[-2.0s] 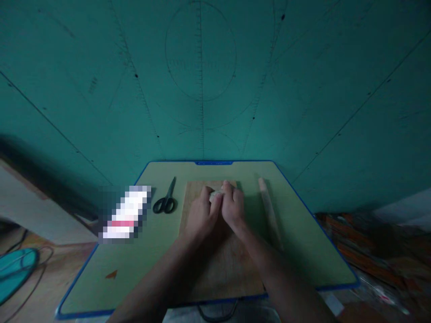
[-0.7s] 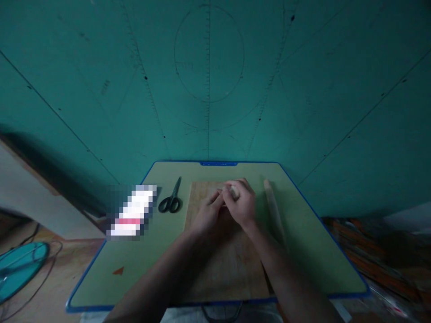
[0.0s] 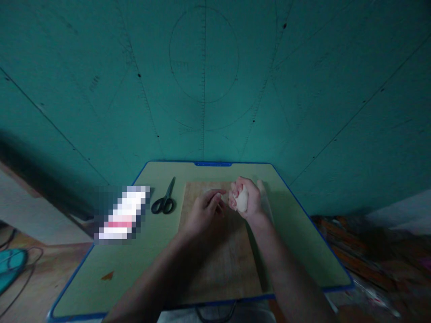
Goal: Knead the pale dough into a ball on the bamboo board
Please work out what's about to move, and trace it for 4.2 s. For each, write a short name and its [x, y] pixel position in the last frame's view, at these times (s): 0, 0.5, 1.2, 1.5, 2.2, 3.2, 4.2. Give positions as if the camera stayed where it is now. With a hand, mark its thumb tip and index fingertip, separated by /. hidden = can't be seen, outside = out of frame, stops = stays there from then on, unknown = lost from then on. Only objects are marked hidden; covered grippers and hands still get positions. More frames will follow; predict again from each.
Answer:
pale dough lump: [242, 199] [201, 190] [197, 200] [205, 198] [225, 192] [207, 194] [209, 194]
left hand: [226, 193]/[227, 195] [211, 186]/[208, 181] [194, 176]/[200, 193] unknown
right hand: [238, 176]/[241, 190] [219, 185]/[212, 173] [227, 182]/[218, 186] [203, 202]/[200, 186] [218, 195]/[218, 187] [228, 183]/[228, 177] [208, 201]/[205, 186]

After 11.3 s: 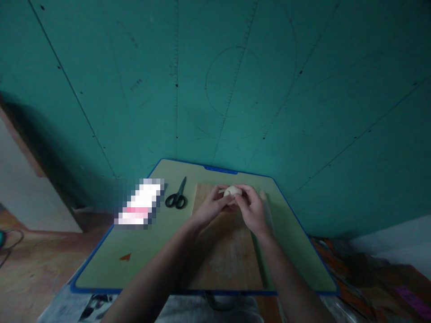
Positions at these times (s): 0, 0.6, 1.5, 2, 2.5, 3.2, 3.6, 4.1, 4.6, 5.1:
left hand: [236, 194]/[230, 190] [234, 191]/[231, 189] [238, 200]/[235, 193] [234, 196]/[233, 191] [234, 195]/[233, 193] [226, 185]/[224, 197] [223, 182]/[225, 196] [230, 199]/[229, 193] [228, 191]/[226, 195] [228, 186]/[226, 196]
right hand: [236, 193]/[235, 187] [235, 192]/[232, 190] [243, 189]/[238, 195] [238, 191]/[236, 190] [240, 191]/[233, 196] [236, 195]/[228, 197] [237, 194]/[225, 195] [232, 198]/[231, 193] stops

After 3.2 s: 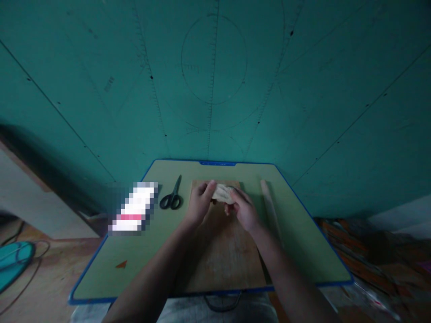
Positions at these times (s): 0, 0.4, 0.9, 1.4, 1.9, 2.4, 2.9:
left hand: [217, 180]/[217, 193] [214, 178]/[219, 192] [224, 194]/[224, 188] [221, 186]/[221, 190] [218, 181]/[220, 192] [225, 189]/[224, 187] [222, 186]/[224, 189]

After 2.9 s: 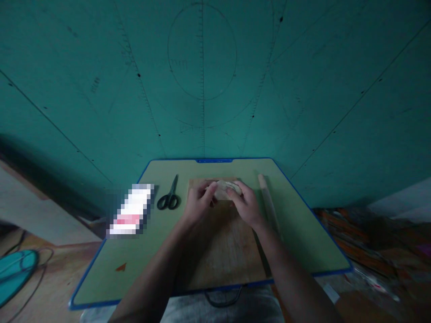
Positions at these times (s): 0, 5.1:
pale dough lump: [226, 190] [200, 195]
left hand: [218, 183]/[220, 186] [189, 172]/[206, 182]
right hand: [226, 188]/[227, 192] [198, 184]/[197, 193]

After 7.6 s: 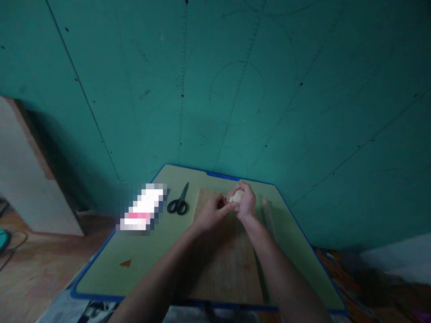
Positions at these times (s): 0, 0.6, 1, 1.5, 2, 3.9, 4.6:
pale dough lump: [236, 198] [224, 199] [225, 201] hidden hidden hidden hidden
left hand: [236, 204]/[228, 209] [228, 194]/[227, 204] [227, 193]/[228, 215] [213, 185]/[214, 197] [210, 185]/[214, 201] unknown
right hand: [241, 181]/[235, 194] [231, 185]/[221, 186] [231, 190]/[226, 197] [219, 189]/[215, 194] [213, 195]/[213, 198] [203, 192]/[200, 204] [246, 187]/[241, 188]

